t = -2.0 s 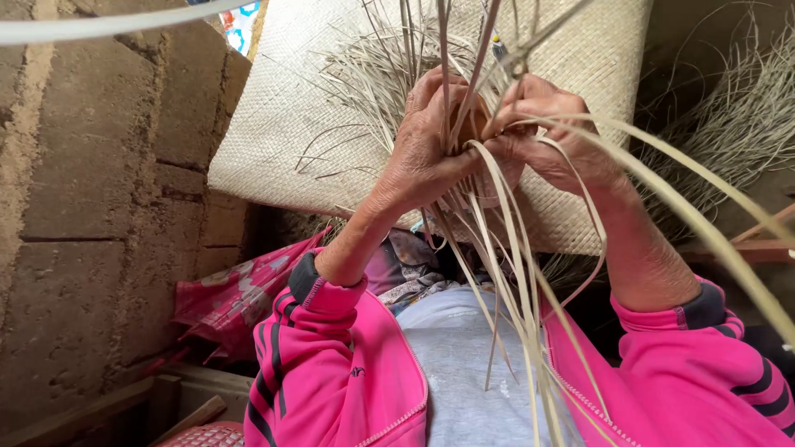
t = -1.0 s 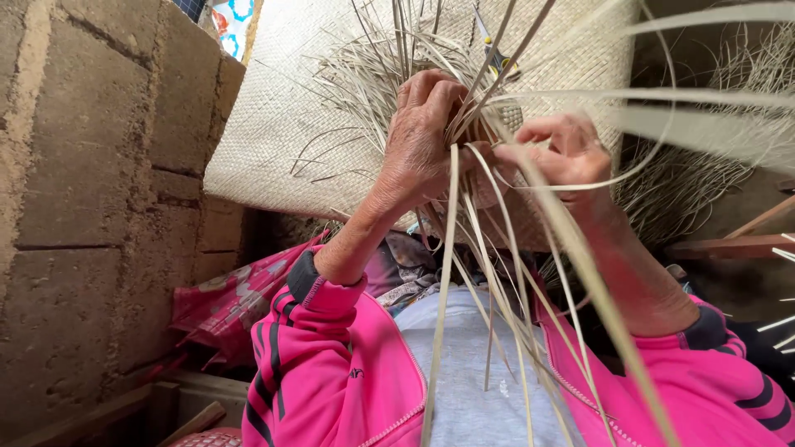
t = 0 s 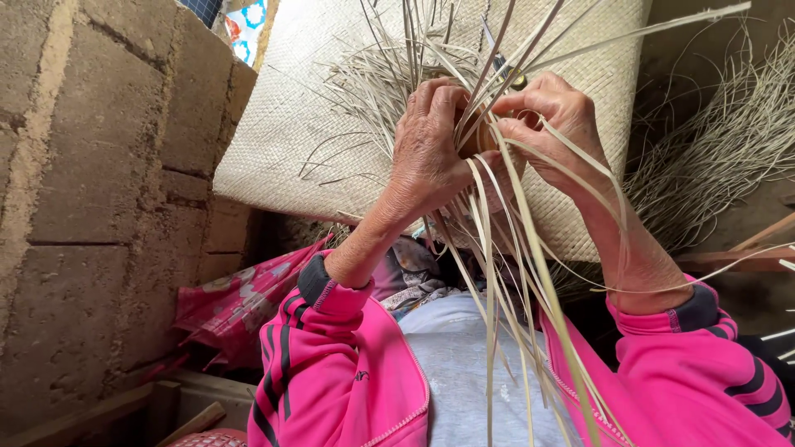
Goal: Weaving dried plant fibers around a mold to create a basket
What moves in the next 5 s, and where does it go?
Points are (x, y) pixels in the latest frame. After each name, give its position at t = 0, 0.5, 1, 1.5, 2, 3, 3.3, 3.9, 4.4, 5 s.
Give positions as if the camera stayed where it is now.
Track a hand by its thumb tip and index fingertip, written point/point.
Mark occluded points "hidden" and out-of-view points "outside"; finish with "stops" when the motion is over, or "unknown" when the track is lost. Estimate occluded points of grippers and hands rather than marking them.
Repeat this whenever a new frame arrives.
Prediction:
partly woven fiber basket on wooden mold: (478, 151) (479, 150) (479, 149) (479, 151) (479, 149) (478, 150) (476, 153) (466, 151) (485, 136) (480, 139)
left hand: (494, 157)/(466, 107) (494, 156)/(463, 108) (493, 158)/(463, 108) (500, 156)/(480, 104) (511, 151)/(480, 110) (517, 146)/(492, 112) (506, 124)/(498, 119) (366, 17)/(362, 25) (475, 142)/(481, 127) (515, 220)/(485, 135)
right hand: (502, 122)/(492, 109) (482, 116)/(491, 112) (516, 119)/(518, 116) (506, 158)/(506, 143) (509, 167)/(510, 154) (520, 174)/(521, 161) (509, 159)/(513, 135) (502, 251)/(486, 255) (535, 153)/(536, 146) (517, 162)/(509, 131)

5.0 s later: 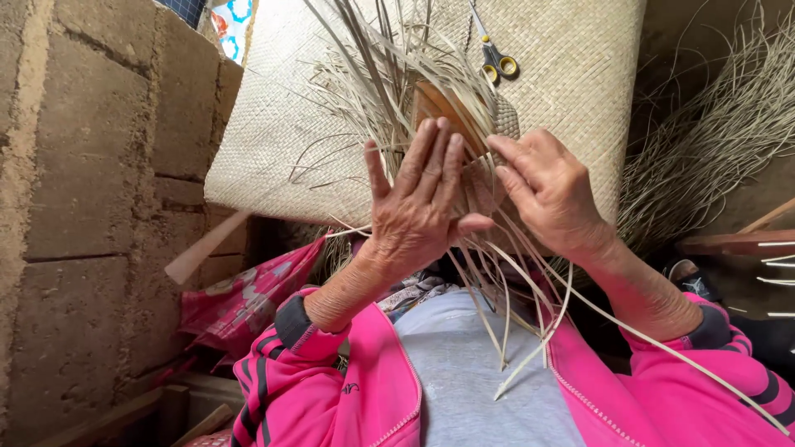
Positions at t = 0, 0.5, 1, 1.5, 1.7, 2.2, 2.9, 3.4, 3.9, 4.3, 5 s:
partly woven fiber basket on wooden mold: (462, 143) (453, 143) (453, 147) (456, 146) (457, 148) (459, 151) (444, 160) stops
left hand: (501, 227)/(465, 139) (501, 246)/(486, 176) (503, 247)/(488, 177) (502, 247)/(503, 197) (502, 213)/(515, 202) (502, 149)/(500, 147) (354, 202)/(346, 204) (345, 188)/(348, 165) (404, 180)/(396, 187) (409, 181)/(403, 181) (414, 193)/(413, 184)
right hand: (502, 164)/(492, 132) (500, 161)/(499, 148) (503, 143)/(503, 139) (525, 206)/(511, 179) (513, 138)/(529, 87) (489, 172)/(524, 113) (477, 180)/(484, 146) (478, 182)/(473, 149) (411, 147)/(436, 115) (400, 166)/(407, 158) (407, 171)/(406, 145)

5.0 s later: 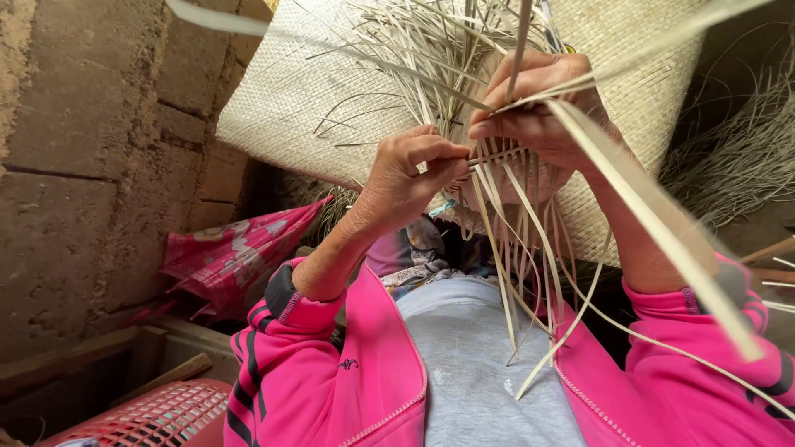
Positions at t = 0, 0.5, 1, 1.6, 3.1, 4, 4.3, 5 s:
left hand: (469, 167)/(471, 157) (451, 155)/(454, 170) (473, 162)/(457, 170) (465, 166)/(469, 116) (484, 167)/(473, 122) (483, 160)/(484, 77) (486, 158)/(487, 81) (497, 160)/(489, 81)
right hand: (474, 141)/(480, 112) (462, 111)/(479, 109) (504, 100)/(527, 63) (493, 190)/(516, 157) (483, 159)/(488, 145) (486, 181)/(498, 189) (485, 179)/(491, 150) (502, 157)/(495, 148)

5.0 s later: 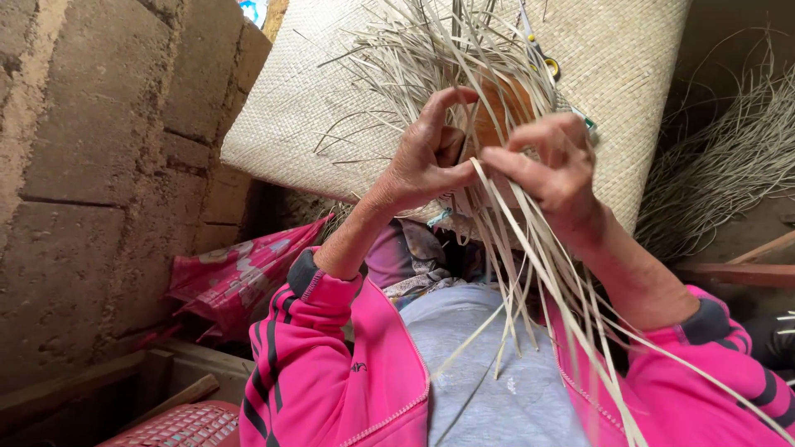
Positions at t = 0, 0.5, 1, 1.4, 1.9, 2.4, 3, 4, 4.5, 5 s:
left hand: (489, 166)/(477, 94) (494, 166)/(475, 98) (496, 161)/(472, 98) (500, 159)/(472, 101) (516, 167)/(510, 51) (513, 151)/(507, 85) (504, 145)/(512, 94) (521, 155)/(518, 100) (526, 143)/(520, 98) (520, 151)/(519, 77)
right hand: (493, 162)/(486, 154) (489, 184)/(494, 170) (488, 159)/(492, 130) (514, 183)/(510, 171) (516, 139)/(513, 97) (509, 160)/(514, 145) (508, 189)/(508, 166) (510, 147)/(519, 142) (519, 134)/(526, 117) (524, 175)/(548, 109)

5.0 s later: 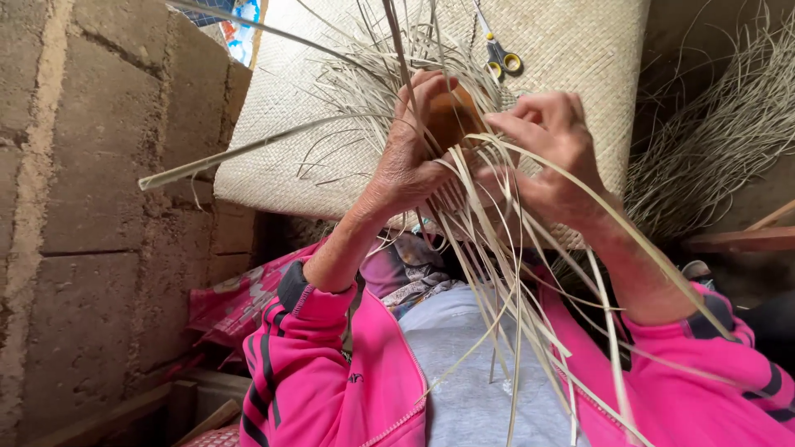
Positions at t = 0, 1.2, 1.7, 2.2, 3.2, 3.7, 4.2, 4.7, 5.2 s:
left hand: (472, 156)/(456, 87) (483, 143)/(463, 105) (483, 152)/(443, 80) (471, 164)/(441, 88) (473, 162)/(439, 76) (447, 162)/(429, 112) (482, 146)/(447, 85) (475, 155)/(440, 92) (478, 160)/(473, 105)
right hand: (480, 178)/(494, 111) (480, 143)/(486, 140) (519, 172)/(530, 125) (486, 156)/(484, 110) (502, 109)/(460, 91) (491, 127)/(484, 137) (490, 138)/(485, 126) (447, 104)/(454, 98) (499, 145)/(508, 138)

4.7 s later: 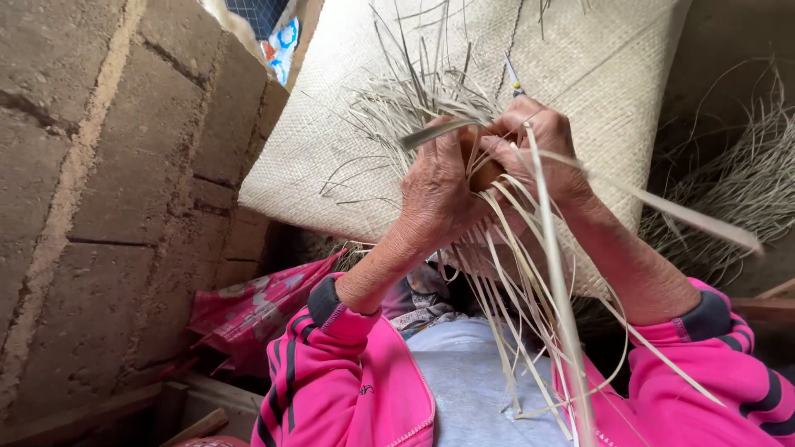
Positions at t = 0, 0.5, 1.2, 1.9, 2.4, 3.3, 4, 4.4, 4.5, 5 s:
partly woven fiber basket on wooden mold: (482, 184) (486, 193) (488, 189) (490, 184) (477, 175) (489, 180) (475, 180) (468, 181) (464, 179) (457, 172)
left hand: (496, 191)/(470, 131) (499, 196)/(499, 145) (523, 182)/(506, 154) (523, 182)/(532, 149) (452, 129)/(462, 115) (405, 43)/(402, 59) (435, 208)/(435, 207) (431, 192)/(418, 214) (426, 189)/(417, 211) (391, 188)/(380, 211)
right hand: (475, 142)/(481, 137) (520, 185)/(529, 180) (517, 166)/(516, 157) (538, 167)/(540, 147) (491, 224)/(494, 179) (582, 264)/(596, 245) (439, 231)/(482, 173) (442, 229)/(479, 164) (440, 230)/(478, 165) (431, 199)/(455, 154)

